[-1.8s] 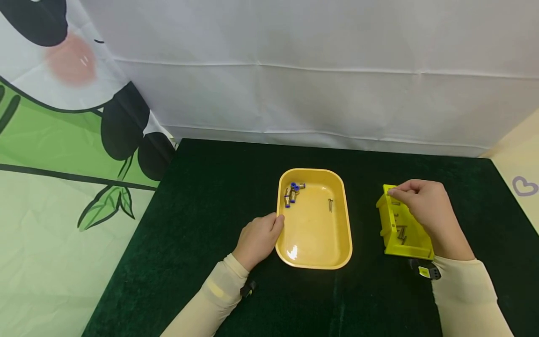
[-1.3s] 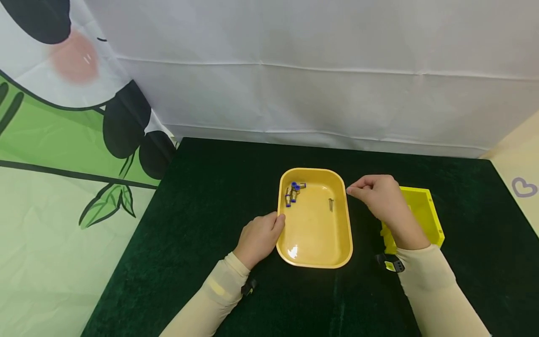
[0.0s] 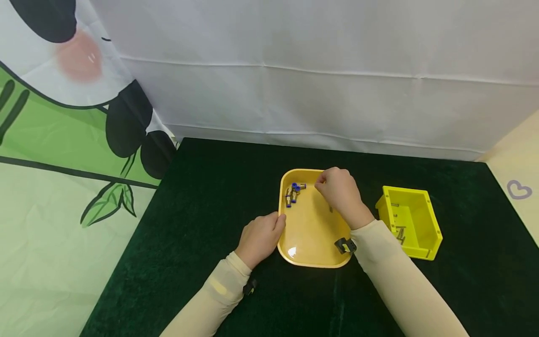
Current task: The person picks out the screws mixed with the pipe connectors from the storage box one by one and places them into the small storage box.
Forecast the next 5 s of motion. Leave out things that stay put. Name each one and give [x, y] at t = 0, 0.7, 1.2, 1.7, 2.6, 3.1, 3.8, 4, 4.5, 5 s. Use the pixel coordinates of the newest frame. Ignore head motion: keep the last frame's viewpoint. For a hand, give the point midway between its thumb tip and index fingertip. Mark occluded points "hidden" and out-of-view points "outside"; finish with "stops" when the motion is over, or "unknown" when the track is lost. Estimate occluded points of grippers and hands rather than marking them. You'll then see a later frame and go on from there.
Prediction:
small metal screw: hidden hidden hidden hidden [311, 194] [320, 192] [371, 198] [387, 202] [412, 212] hidden
right hand: [309, 186] [321, 189] [317, 197] [317, 200] [308, 190] [316, 187] [366, 192] [382, 196] [407, 207] [379, 198]

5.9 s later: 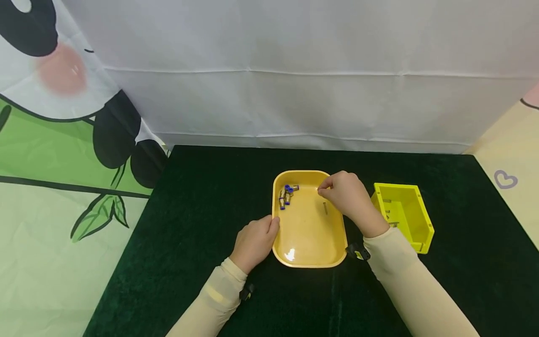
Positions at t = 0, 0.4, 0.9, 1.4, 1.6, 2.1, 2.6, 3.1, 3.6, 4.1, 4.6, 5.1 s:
small metal screw: [325, 208] hidden hidden hidden hidden hidden [312, 190] [333, 188] [384, 197] [400, 209] hidden hidden
right hand: [311, 191] [301, 194] [308, 196] [306, 197] [306, 200] [306, 199] [307, 183] [330, 180] [379, 188] [397, 202] [398, 208] [382, 204]

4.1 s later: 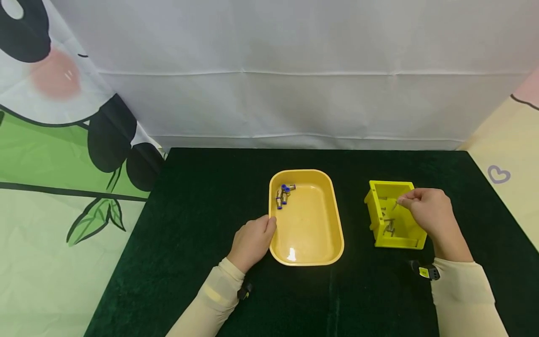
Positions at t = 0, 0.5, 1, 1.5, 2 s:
left hand: [269, 224] [269, 224] [268, 223] [270, 198] [280, 185]
right hand: [391, 199] [392, 205] [377, 201] [345, 185] [329, 186]

